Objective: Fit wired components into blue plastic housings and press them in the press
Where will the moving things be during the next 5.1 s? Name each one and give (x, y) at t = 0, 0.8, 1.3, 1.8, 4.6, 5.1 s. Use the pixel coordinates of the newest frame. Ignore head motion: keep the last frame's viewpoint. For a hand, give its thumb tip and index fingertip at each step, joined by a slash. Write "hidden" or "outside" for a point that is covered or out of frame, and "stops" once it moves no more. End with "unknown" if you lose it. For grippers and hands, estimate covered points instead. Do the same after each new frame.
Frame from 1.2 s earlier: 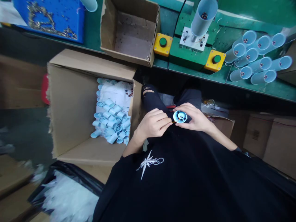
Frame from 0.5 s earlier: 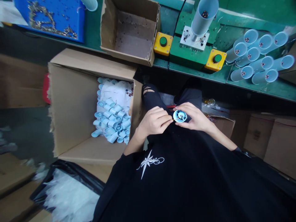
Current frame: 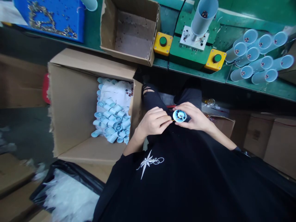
light blue plastic housing: (179, 116) (180, 115) (189, 112) (230, 104) hidden hidden
small wired component: (172, 121) (168, 122) (171, 113) (207, 103) hidden hidden
left hand: (172, 120)/(170, 122) (171, 121)/(168, 124) (176, 115)/(174, 118) (208, 105)/(208, 105) (119, 97)/(118, 104) (153, 108)/(160, 107)
right hand: (175, 124)/(173, 109) (175, 124)/(172, 109) (181, 121)/(179, 105) (201, 108)/(207, 92) (196, 105)/(195, 105) (175, 104)/(164, 106)

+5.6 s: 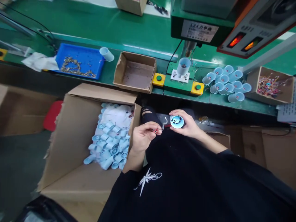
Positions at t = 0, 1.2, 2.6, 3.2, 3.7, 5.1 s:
light blue plastic housing: (177, 121) (173, 127) (172, 128) (171, 129) (172, 129) (212, 93)
small wired component: (157, 129) (164, 126) (169, 129) (167, 128) hidden hidden
left hand: (156, 134)/(157, 128) (166, 127)/(163, 126) (172, 130)/(172, 127) (172, 126)/(170, 123) (176, 128)/(172, 114) unknown
right hand: (170, 129)/(171, 116) (168, 132)/(166, 121) (168, 130)/(164, 122) (167, 130)/(164, 122) (168, 132)/(166, 125) (200, 96)/(212, 89)

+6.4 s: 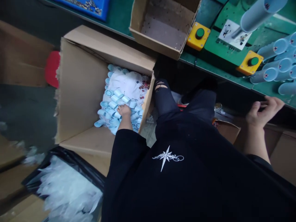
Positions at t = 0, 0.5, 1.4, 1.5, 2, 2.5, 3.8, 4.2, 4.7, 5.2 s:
light blue plastic housing: hidden (125, 108) (194, 119) (193, 122) (194, 125) (199, 128) (199, 127) (196, 125) (203, 111) (206, 110)
small wired component: hidden (118, 103) (189, 112) (188, 111) (185, 109) (187, 113) (187, 117) (182, 109) (188, 115) (194, 116)
left hand: (128, 106)/(129, 106) (118, 103)/(118, 97) (190, 114)/(188, 112) (188, 114)/(189, 110) (186, 109)/(184, 106) (187, 112)/(185, 110) (186, 119)/(186, 121) (183, 109)/(184, 108) (191, 120)/(191, 113) (198, 120)/(198, 116)
right hand: (253, 100)/(262, 97) (210, 100)/(208, 98) (192, 107)/(184, 112) (189, 109)/(185, 116) (189, 115)/(185, 112) (192, 117)/(190, 121) (199, 117)/(192, 122) (198, 125)/(188, 120) (198, 119)/(202, 106) (196, 113)/(202, 104)

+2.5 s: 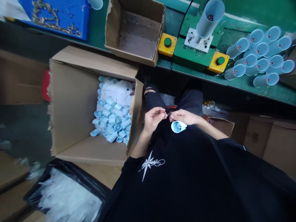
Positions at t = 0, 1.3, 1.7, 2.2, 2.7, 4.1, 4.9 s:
light blue plastic housing: (179, 126) (179, 126) (176, 124) (181, 110) (184, 109) (180, 110) (179, 112)
small wired component: (166, 114) (168, 117) (162, 110) (164, 116) (172, 116) (172, 115) (174, 113)
left hand: (164, 113)/(165, 111) (168, 120)/(168, 121) (161, 111)/(163, 109) (167, 119)/(168, 114) (175, 120)/(176, 116) (176, 117)/(177, 115) (178, 113)/(178, 111)
right hand: (170, 117)/(172, 121) (176, 116)/(173, 122) (177, 124)/(171, 120) (176, 118)/(180, 105) (175, 113)/(180, 104) (174, 113)/(176, 103) (174, 114)/(174, 105)

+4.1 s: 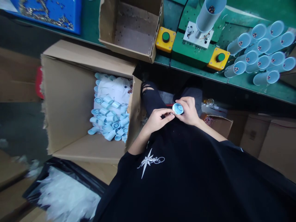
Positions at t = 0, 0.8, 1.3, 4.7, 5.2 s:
light blue plastic housing: (178, 109) (178, 110) (179, 112) (259, 74) (259, 74)
left hand: (174, 115)/(175, 113) (176, 111)/(176, 109) (178, 109)/(176, 111) unknown
right hand: (173, 112)/(174, 102) (173, 112)/(173, 103) (174, 111)/(171, 105) (202, 100)/(201, 99) unknown

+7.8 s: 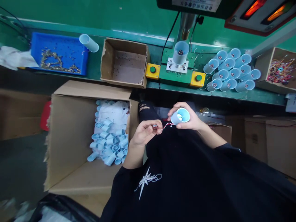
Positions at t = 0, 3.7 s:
light blue plastic housing: (180, 117) (170, 106)
right hand: (178, 129)/(172, 110) (163, 115)/(162, 102)

